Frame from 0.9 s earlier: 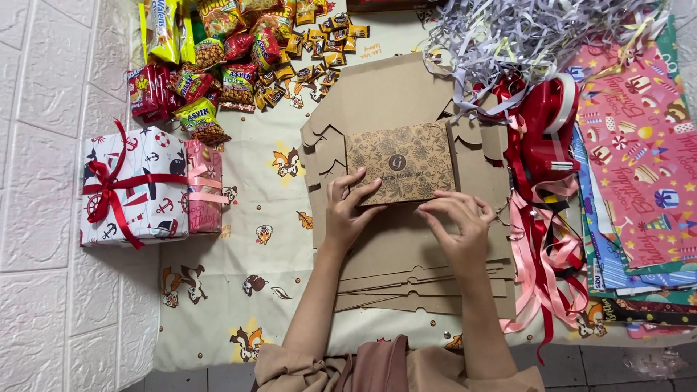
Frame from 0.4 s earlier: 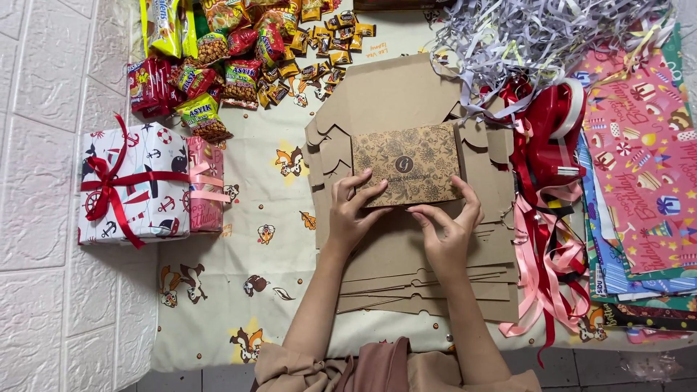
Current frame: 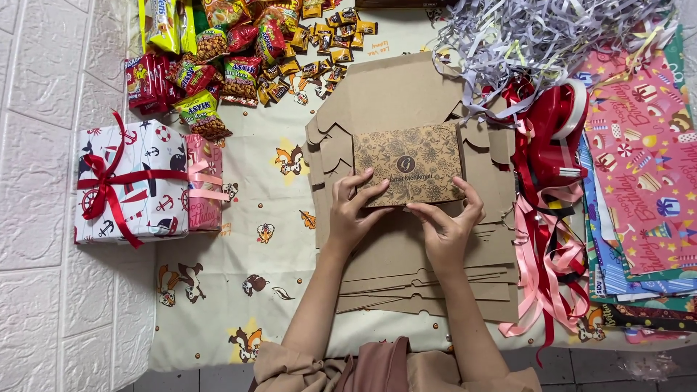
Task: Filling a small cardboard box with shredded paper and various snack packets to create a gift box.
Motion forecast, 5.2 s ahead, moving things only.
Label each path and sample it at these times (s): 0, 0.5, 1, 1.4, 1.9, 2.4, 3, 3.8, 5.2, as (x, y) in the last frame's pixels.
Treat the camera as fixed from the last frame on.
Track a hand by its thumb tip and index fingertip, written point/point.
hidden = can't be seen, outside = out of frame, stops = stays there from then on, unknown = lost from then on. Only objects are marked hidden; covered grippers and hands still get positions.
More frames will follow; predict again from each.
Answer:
left hand: (392, 210)/(385, 184) (393, 210)/(385, 184) (393, 210)/(386, 184) (393, 210)/(386, 184) (394, 210)/(387, 183) (394, 210)/(386, 184) (393, 209)/(386, 183) (393, 208)/(387, 184) (387, 205)/(351, 157)
right hand: (412, 207)/(412, 204) (412, 207)/(412, 204) (414, 204)/(413, 200) (414, 205)/(423, 191) (422, 213)/(427, 190) (413, 209)/(426, 191) (418, 205)/(435, 201) (425, 209)/(410, 196) (446, 194)/(467, 166)

